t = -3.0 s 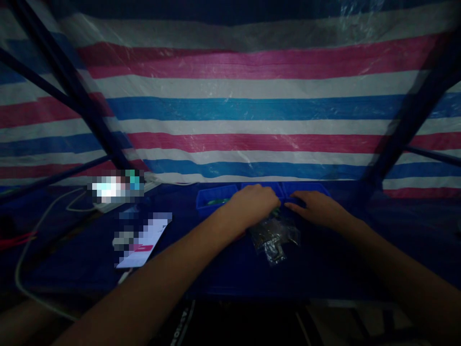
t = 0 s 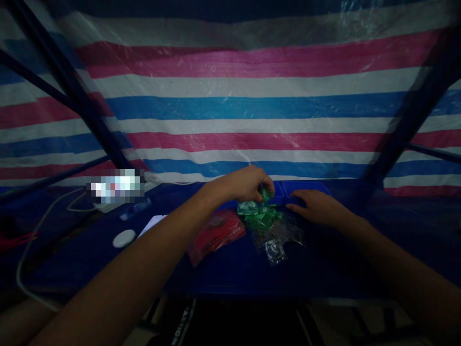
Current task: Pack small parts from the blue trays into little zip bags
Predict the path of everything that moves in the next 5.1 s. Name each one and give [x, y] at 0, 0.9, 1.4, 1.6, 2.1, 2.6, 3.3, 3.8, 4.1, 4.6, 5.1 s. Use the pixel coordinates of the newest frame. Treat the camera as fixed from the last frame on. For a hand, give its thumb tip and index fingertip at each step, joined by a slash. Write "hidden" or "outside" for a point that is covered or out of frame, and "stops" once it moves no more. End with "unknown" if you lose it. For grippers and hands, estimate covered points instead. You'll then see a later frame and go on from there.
green zip bag of pale parts: [249, 207] [246, 255] stops
small green zip bag: hidden hidden hidden hidden [249, 196] [264, 209] stops
left hand: [258, 200]/[272, 196] [225, 203]/[235, 200] [225, 204]/[231, 203] [225, 203]/[231, 202] [242, 198]/[250, 193] [248, 205]/[258, 195] [242, 203]/[248, 196] [243, 203]/[248, 201] [243, 206]/[248, 197] [243, 204]/[249, 201] [244, 203]/[250, 195]
right hand: [289, 206]/[290, 198] [290, 207]/[289, 199] [289, 207]/[290, 198] [290, 207]/[290, 198] [289, 208]/[289, 197] [290, 207]/[289, 198] [283, 201]/[273, 197] stops

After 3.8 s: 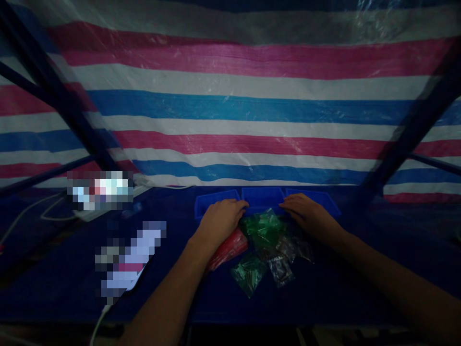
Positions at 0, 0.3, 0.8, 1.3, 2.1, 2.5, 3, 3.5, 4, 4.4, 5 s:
small green zip bag: [267, 220] [267, 220] [267, 220] [267, 220] [264, 223] [262, 225] [265, 222] [261, 206] [272, 188] [276, 202] [263, 191]
left hand: [244, 212]/[248, 209] [243, 215]/[248, 204] [243, 213]/[249, 208] [245, 211]/[250, 202] [246, 227]/[249, 217] [249, 233]/[253, 225] [253, 238]/[256, 231] [256, 221]/[257, 203] [271, 198]/[277, 178] [270, 209]/[274, 191] [259, 199]/[261, 195]
right hand: [289, 213]/[277, 209] [289, 216]/[276, 210] [290, 213]/[277, 209] [288, 211]/[276, 206] [265, 250]/[253, 237] [270, 231]/[260, 222] [272, 220]/[263, 214] [269, 208]/[265, 198] [281, 199]/[279, 187] [280, 209]/[276, 198] [271, 213]/[265, 204]

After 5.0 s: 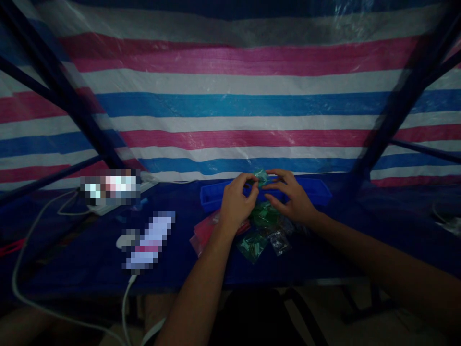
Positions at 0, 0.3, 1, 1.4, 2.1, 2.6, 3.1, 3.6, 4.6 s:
small green zip bag: [261, 178] [262, 181] [258, 177] [255, 177] [271, 184] [266, 184] [272, 183] [267, 185] [262, 180]
left hand: [257, 185]/[259, 181] [261, 188]/[258, 176] [256, 182]/[250, 167] [253, 180]/[246, 170] [273, 196]/[271, 183] [265, 188]/[266, 183] [271, 194]/[269, 183] [265, 189]/[270, 184] [260, 190]/[265, 178]
right hand: [269, 197]/[263, 189] [272, 193]/[267, 189] [271, 197]/[260, 184] [273, 192]/[267, 186] [273, 192]/[277, 186] [272, 193]/[275, 180] [274, 190]/[279, 185] [277, 187]/[272, 187] [280, 188]/[268, 184]

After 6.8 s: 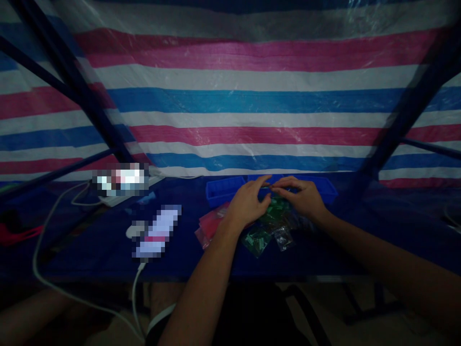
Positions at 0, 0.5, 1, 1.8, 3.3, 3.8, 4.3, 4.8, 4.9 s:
small green zip bag: [274, 195] [275, 184] [278, 186] [272, 183] [280, 181] [278, 181] [253, 173] [261, 184] [264, 186]
left hand: [270, 196]/[274, 176] [271, 192]/[272, 172] [271, 191]/[275, 176] [269, 186]/[274, 180] [274, 193]/[277, 174] [273, 191]/[274, 173] [252, 178]/[253, 170] [254, 186]/[261, 181] [255, 185]/[260, 182]
right hand: [276, 191]/[274, 188] [276, 191]/[274, 178] [276, 188]/[276, 180] [279, 186]/[275, 184] [279, 186]/[281, 176] [278, 187]/[280, 179] [285, 179]/[283, 174] [276, 200]/[277, 199] [277, 217]/[283, 213]

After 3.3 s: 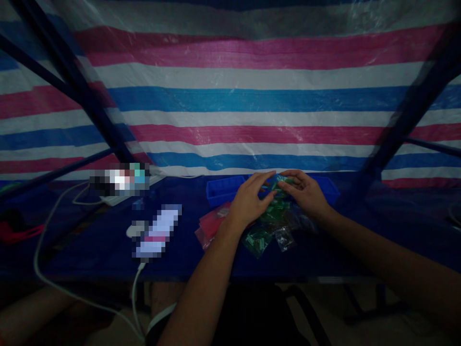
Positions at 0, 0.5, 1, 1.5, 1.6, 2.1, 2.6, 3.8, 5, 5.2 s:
small green zip bag: [282, 181] [279, 181] [254, 172] [262, 184] [265, 185] [265, 185] [265, 185] hidden hidden hidden
small clear zip bag of parts: [285, 239] [285, 239] [285, 239] [285, 239] [285, 239] [284, 228] [280, 207] [267, 186] [273, 184] [274, 183]
left hand: [275, 193]/[279, 174] [274, 191]/[275, 172] [253, 178]/[254, 169] [255, 185]/[262, 180] [256, 185]/[261, 182] [259, 186]/[261, 184] [261, 186]/[262, 185] [269, 188]/[270, 177] stops
right hand: [281, 186]/[282, 176] [279, 187]/[281, 179] [286, 178]/[285, 173] [277, 199]/[278, 199] [278, 217]/[284, 213] [283, 236]/[287, 221] [284, 208]/[283, 206] [277, 193]/[276, 189] [279, 191]/[280, 184] [280, 190]/[281, 182]

